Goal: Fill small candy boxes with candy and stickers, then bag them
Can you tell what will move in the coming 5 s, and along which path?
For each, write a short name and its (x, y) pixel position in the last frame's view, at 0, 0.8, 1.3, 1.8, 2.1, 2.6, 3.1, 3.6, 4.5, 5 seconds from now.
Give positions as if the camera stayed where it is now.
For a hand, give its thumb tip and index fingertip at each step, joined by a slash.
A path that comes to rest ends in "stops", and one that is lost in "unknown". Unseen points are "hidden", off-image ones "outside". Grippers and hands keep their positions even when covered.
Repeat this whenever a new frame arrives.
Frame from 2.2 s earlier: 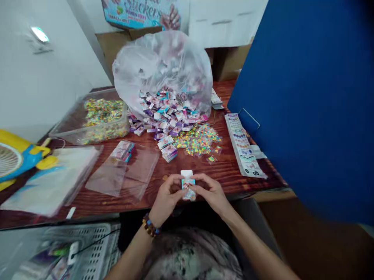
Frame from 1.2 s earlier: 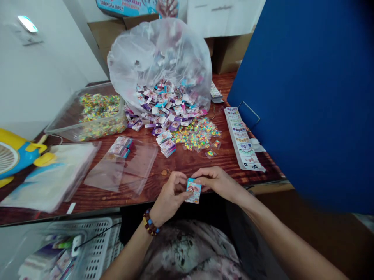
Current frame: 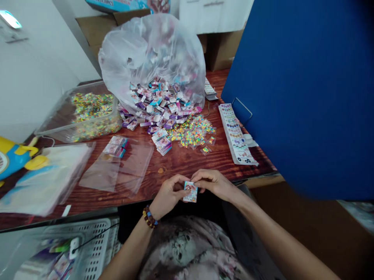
small blue candy box: (191, 191) (172, 164) (171, 162) stops
nail sticker strip: (236, 135) (236, 135) (236, 135) (231, 140) (211, 158) (193, 170) (194, 169) (193, 173) (187, 167) (187, 165)
small clear candy packet: (205, 150) (205, 150) (205, 150) (205, 150) (205, 150) (205, 150) (205, 150) (205, 150) (188, 167) (187, 166)
left hand: (193, 192)/(190, 185) (170, 167)/(171, 160) (171, 165)/(171, 159) (176, 166)/(176, 157) (201, 161)/(202, 158) (194, 163)/(195, 161) (191, 168)/(193, 166) (192, 169)/(190, 166) (186, 163)/(185, 162) (187, 163)/(185, 161)
right hand: (193, 185)/(190, 186) (233, 135)/(228, 132) (234, 131)/(230, 125) (237, 126)/(236, 130) (218, 130)/(220, 135) (201, 168)/(195, 164) (195, 164)/(196, 167) (194, 166)/(197, 170) (192, 166)/(193, 169) (188, 163)/(190, 165)

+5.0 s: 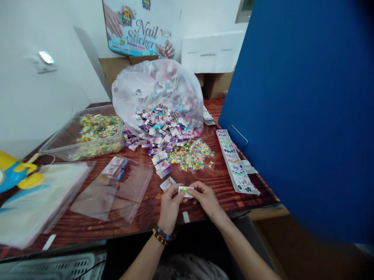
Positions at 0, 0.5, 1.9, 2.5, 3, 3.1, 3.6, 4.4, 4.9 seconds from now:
small pink candy box: hidden hidden (188, 143) (192, 191) (189, 198) (190, 199) (187, 203) (188, 201) (191, 210)
nail sticker strip: (186, 191) (200, 184) (209, 181) (203, 185) (196, 194) (196, 195) (192, 200) hidden hidden
small clear candy packet: (186, 191) (199, 184) (208, 181) (203, 185) (196, 194) (195, 195) (191, 200) hidden hidden
left hand: (186, 189)/(185, 186) (173, 164)/(175, 160) (188, 146)/(190, 146) (190, 201)/(187, 186) (186, 207)/(188, 192) (186, 208)/(189, 193) (182, 210)/(187, 196) (187, 207)/(189, 193) (190, 212)/(191, 198)
right hand: (188, 189)/(189, 190) (199, 184)/(199, 187) (209, 182)/(207, 184) (205, 185)/(203, 186) (198, 193)/(197, 195) (197, 194)/(196, 197) (192, 200)/(189, 202) (192, 200)/(186, 202) (193, 204)/(190, 203)

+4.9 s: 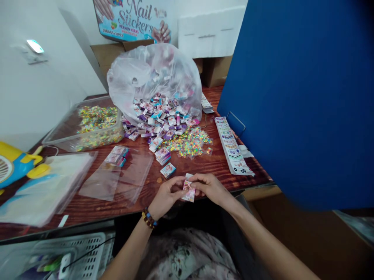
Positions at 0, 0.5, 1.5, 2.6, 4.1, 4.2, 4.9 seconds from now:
small pink candy box: (189, 190) (189, 190) (195, 198) (191, 193) (169, 168) stops
nail sticker strip: (231, 146) (231, 146) (231, 146) (231, 146) (230, 146) (229, 147) (193, 180)
left hand: (188, 191)/(189, 180) (189, 192)/(188, 182) (194, 199)/(190, 188) (192, 197)/(188, 183) (167, 177)/(165, 168) (168, 179)/(167, 169) (189, 169)/(189, 173)
right hand: (191, 185)/(188, 185) (192, 187)/(189, 183) (196, 188)/(192, 190) (192, 187)/(190, 187) (227, 142)/(224, 140) (229, 141)/(226, 141) (202, 168)/(198, 170)

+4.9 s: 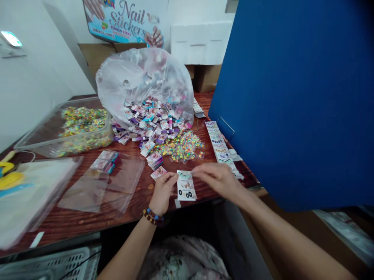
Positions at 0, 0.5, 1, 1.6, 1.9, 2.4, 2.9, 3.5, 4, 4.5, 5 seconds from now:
small purple candy box: hidden hidden hidden hidden hidden hidden hidden hidden (166, 138) (183, 194) (178, 192)
nail sticker strip: (186, 185) (187, 192) (184, 189) (185, 189) (184, 188) (184, 188) (183, 181) (197, 174) (200, 175) (202, 175) (192, 187)
small clear candy packet: (201, 155) (201, 155) (201, 155) (201, 155) (200, 157) (184, 188) (183, 183) (195, 177) (197, 176) (199, 175) (190, 187)
left hand: (181, 174)/(182, 178) (187, 186)/(188, 185) (182, 186)/(184, 181) (185, 186)/(182, 183) (183, 186)/(181, 183) (183, 183)/(182, 183) (183, 181)/(182, 178) (168, 136)/(164, 135) (172, 142)/(166, 129) (182, 198)/(181, 189) (177, 200)/(176, 187)
right hand: (195, 174)/(191, 176) (190, 177)/(189, 177) (184, 187)/(187, 186) (200, 154)/(199, 154) (200, 158)/(203, 159) (188, 186)/(187, 189) (185, 181)/(185, 182) (198, 175)/(198, 179) (200, 175)/(199, 177) (202, 174)/(202, 175) (193, 184)/(193, 186)

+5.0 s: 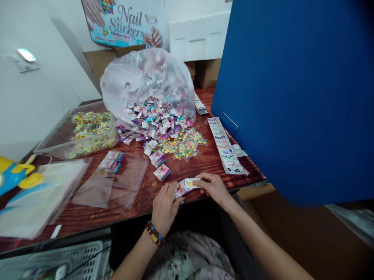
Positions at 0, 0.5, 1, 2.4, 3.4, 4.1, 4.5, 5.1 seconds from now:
small purple candy box: (180, 189) (180, 188) (180, 192) (182, 188) (183, 200) (185, 202) stops
small clear candy packet: (191, 184) (186, 186) (187, 190) hidden hidden hidden hidden hidden
left hand: (179, 196)/(178, 184) (180, 195)/(179, 183) (178, 196)/(181, 184) (184, 194)/(183, 181) (185, 202)/(183, 191) (184, 203)/(178, 191) (184, 204)/(179, 189) (186, 207)/(185, 191)
right hand: (194, 181)/(194, 183) (185, 184)/(184, 186) (188, 186)/(187, 188) (186, 188)/(182, 184) (188, 191)/(183, 193) (187, 191)/(183, 189) (188, 192)/(181, 193) (190, 197)/(185, 196)

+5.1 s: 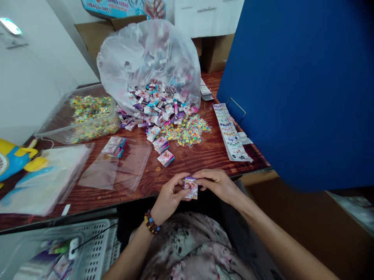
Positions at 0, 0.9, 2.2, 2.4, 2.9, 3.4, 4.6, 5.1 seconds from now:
small blue candy box: (167, 162) (167, 162) (153, 170) (137, 169) hidden hidden hidden hidden
small pink candy box: (166, 158) (166, 158) (147, 167) (130, 166) hidden hidden hidden hidden
small purple candy box: (191, 188) (166, 159) (153, 163) (137, 163) (111, 163) hidden (107, 160) (107, 160)
stack of small candy boxes: (161, 145) (161, 145) (161, 145) (161, 145) (161, 145) (161, 145) (148, 153) (118, 173)
left hand: (192, 190)/(190, 175) (168, 169)/(165, 160) (132, 175)/(132, 165) (123, 182)/(120, 172) (118, 179)/(108, 165) (119, 182)/(109, 167) (122, 187)/(109, 174) (118, 190)/(106, 176)
right hand: (196, 181)/(190, 180) (175, 161)/(174, 160) (160, 169)/(155, 157) (145, 169)/(141, 159) (119, 166)/(119, 158) unknown

